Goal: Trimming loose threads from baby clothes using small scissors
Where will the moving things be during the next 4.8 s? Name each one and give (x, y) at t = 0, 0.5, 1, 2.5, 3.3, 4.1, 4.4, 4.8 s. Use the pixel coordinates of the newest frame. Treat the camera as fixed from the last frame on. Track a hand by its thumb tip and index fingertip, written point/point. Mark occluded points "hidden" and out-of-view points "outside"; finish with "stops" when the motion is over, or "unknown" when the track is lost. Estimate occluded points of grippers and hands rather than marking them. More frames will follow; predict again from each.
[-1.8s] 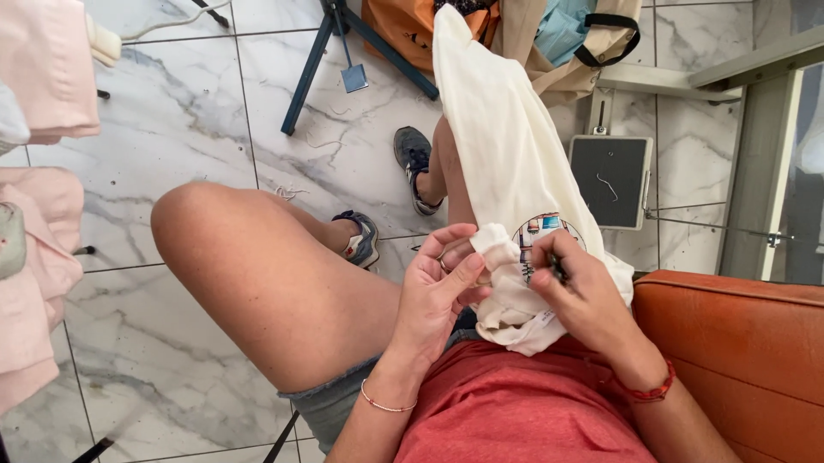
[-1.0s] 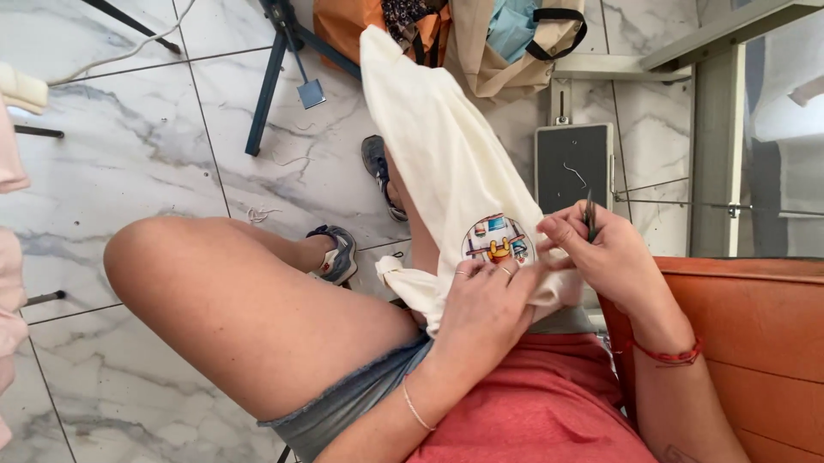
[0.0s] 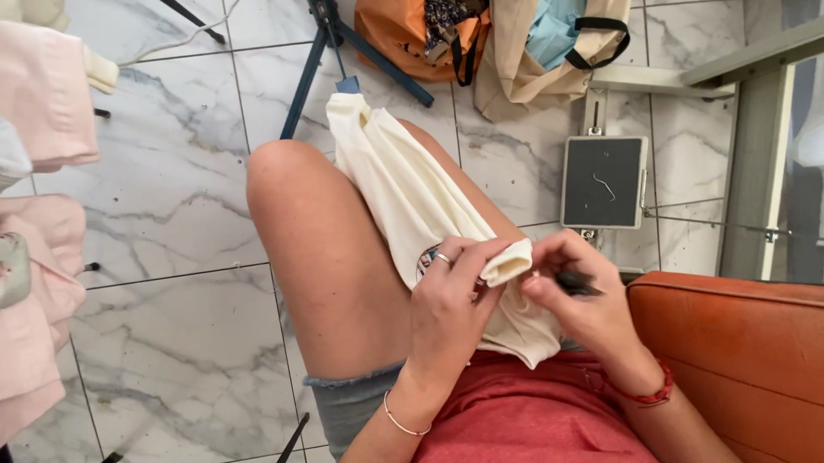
cream baby shirt with Winnie the Pooh print: (431, 225) (430, 228) (428, 228) (436, 231) (475, 287) (484, 265) (488, 267) (483, 271)
small green thread snips: (575, 283) (567, 284) (578, 247) (610, 246) (520, 256) (525, 224) (556, 231) (562, 222)
left hand: (507, 268)/(505, 244) (491, 268)/(496, 266) (489, 257)/(505, 268) (455, 254)/(452, 263) (498, 304)/(468, 322) (463, 255)/(458, 220) (409, 228)/(397, 228) (451, 231)/(444, 226)
right hand: (525, 275)/(528, 264) (523, 278)/(525, 261) (542, 283)/(543, 276) (560, 257)/(561, 243) (488, 266)/(495, 253) (473, 235)/(488, 176) (487, 215)/(497, 195) (492, 215)/(490, 211)

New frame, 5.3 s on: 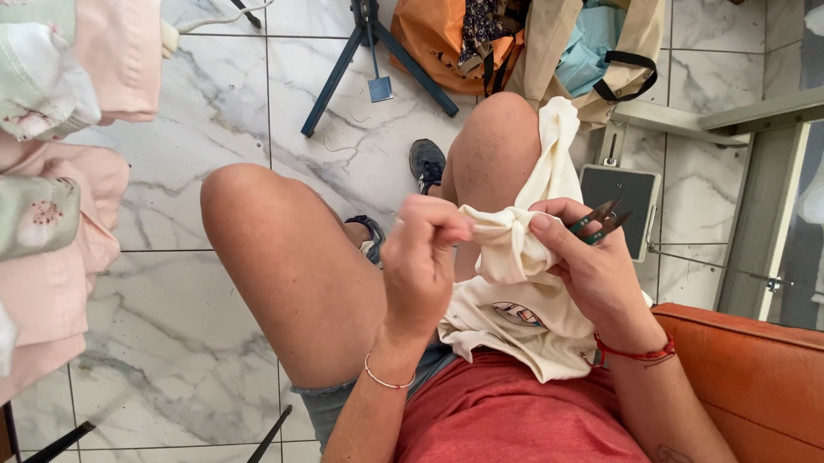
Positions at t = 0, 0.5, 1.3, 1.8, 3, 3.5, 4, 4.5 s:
cream baby shirt with Winnie the Pooh print: (518, 277) (523, 281) (522, 272) (526, 273) (530, 276) (533, 277) (532, 276) (542, 305)
small green thread snips: (597, 224) (599, 243) (582, 223) (551, 253) (559, 266) (584, 233) (555, 240) (655, 414)
left hand: (452, 212)/(455, 229) (493, 236)/(482, 240) (469, 232)/(485, 244) (478, 246)/(473, 226) (487, 243)/(491, 239) (500, 248)/(499, 223) (510, 266)/(454, 238) (457, 220)/(468, 268)
right hand: (536, 223)/(528, 221) (529, 229)/(534, 231) (536, 221)/(524, 231) (544, 265)/(540, 257) (552, 264)/(540, 268) (544, 229)/(540, 226) (527, 248)/(520, 250) (632, 440)/(625, 426)

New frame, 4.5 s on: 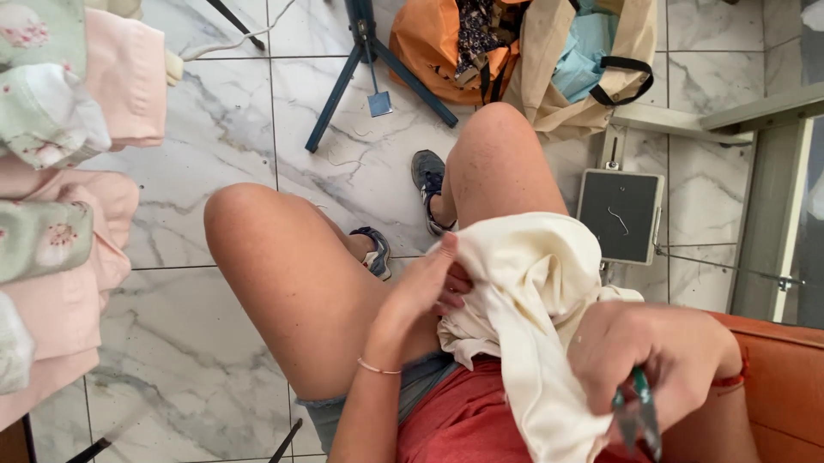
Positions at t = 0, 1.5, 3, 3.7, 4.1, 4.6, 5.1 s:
cream baby shirt with Winnie the Pooh print: (530, 309) (514, 302) (506, 291) (515, 295) (522, 290) stops
small green thread snips: (636, 412) (588, 266) (573, 225) (581, 230) (626, 246) (583, 224) (602, 235)
left hand: (449, 229)/(463, 275) (492, 248)/(491, 247) (463, 300)/(484, 252) (502, 273)/(497, 267) (534, 318)/(507, 278) (493, 284)/(483, 308) (489, 276)/(458, 304)
right hand: (613, 438)/(610, 425) (526, 236)/(580, 279) (532, 278)/(567, 254) (537, 245)/(570, 257) (549, 234)/(607, 265) (537, 265)/(581, 263) (626, 244)/(570, 242)

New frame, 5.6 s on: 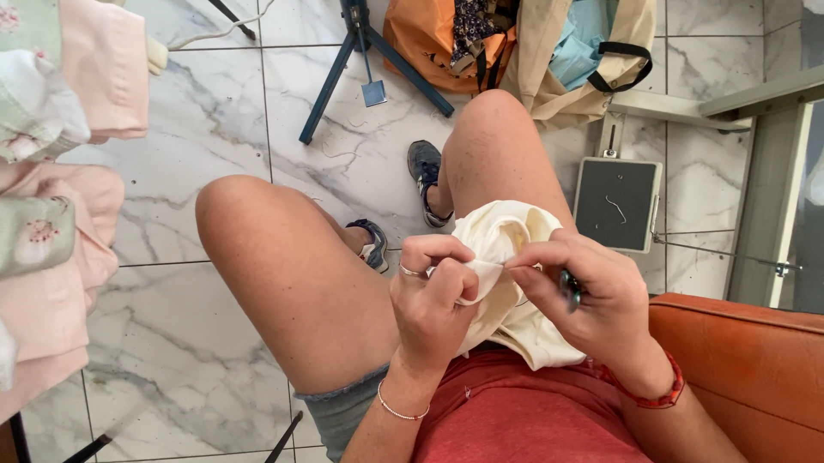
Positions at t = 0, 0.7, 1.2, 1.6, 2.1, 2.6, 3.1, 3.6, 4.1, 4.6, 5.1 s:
small green thread snips: (569, 286) (539, 264) (542, 266) (543, 262) (576, 257) (555, 248) (529, 247) (556, 246) (583, 236) (571, 220) (561, 228)
left hand: (458, 264)/(462, 292) (493, 264)/(466, 282) (489, 256)/(469, 280) (494, 257)/(471, 279) (503, 251)/(469, 264) (491, 251)/(453, 258) (490, 246)/(459, 261) (489, 246)/(456, 248) (468, 225)/(476, 214) stops
right hand: (517, 269)/(517, 263) (524, 278)/(528, 263) (525, 275)/(529, 268) (528, 268)/(537, 262) (517, 251)/(517, 248) (566, 247)/(555, 257) (534, 241)/(531, 266) (510, 268)/(516, 235) (545, 249)/(540, 201) (583, 218)/(556, 221) (567, 229)/(565, 250)

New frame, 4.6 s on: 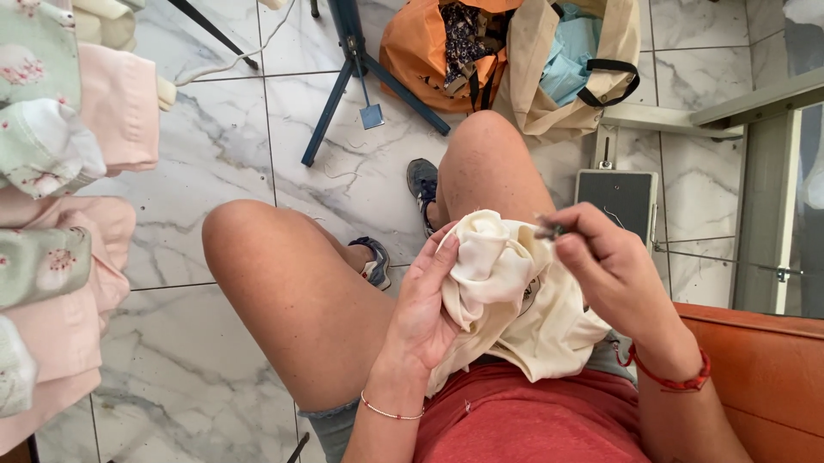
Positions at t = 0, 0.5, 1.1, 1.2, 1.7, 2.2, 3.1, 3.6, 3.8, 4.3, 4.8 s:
cream baby shirt with Winnie the Pooh print: (512, 293) (511, 294) (503, 294) (497, 295) (479, 258) (507, 241) (439, 242) (433, 241) (430, 247) (519, 13) (472, 74)
small green thread snips: (554, 231) (545, 240) (579, 238) (563, 241) (569, 231) (605, 202) (503, 186) (481, 182) (443, 229) outside (528, 40)
left hand: (453, 239)/(462, 226) (456, 239)/(460, 227) (474, 273)/(459, 268) (444, 239)/(434, 267) (320, 194)/(296, 169) (499, 283)/(492, 276) (369, 228)/(359, 248) (356, 223)/(351, 242) (398, 222)/(412, 223) (350, 245)/(350, 232) outside
right hand: (564, 229)/(541, 233) (550, 241)/(551, 261) (512, 267)/(570, 254) (509, 273)/(564, 250) (531, 244)/(569, 246) (556, 194)/(598, 216) (476, 213)/(504, 209) (447, 207)/(480, 209) (406, 276)/(447, 238) outside (468, 38)/(490, 77)

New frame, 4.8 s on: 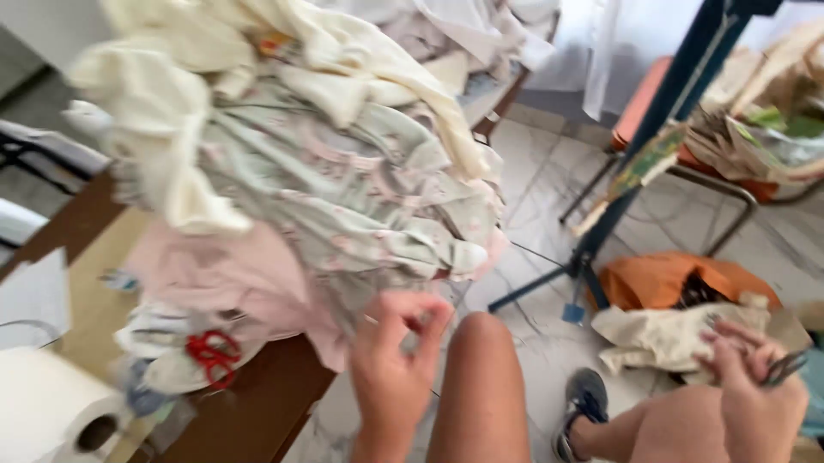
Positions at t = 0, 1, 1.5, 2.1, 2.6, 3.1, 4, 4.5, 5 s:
cream baby shirt with Winnie the Pooh print: (161, 84) outside outside outside outside outside outside outside outside
small green thread snips: (783, 368) outside outside outside outside outside outside outside outside
left hand: (437, 306)/(431, 306) outside outside/(498, 439) outside outside outside outside outside outside
right hand: (726, 336)/(736, 370) (682, 410)/(631, 406) outside outside outside outside outside outside outside

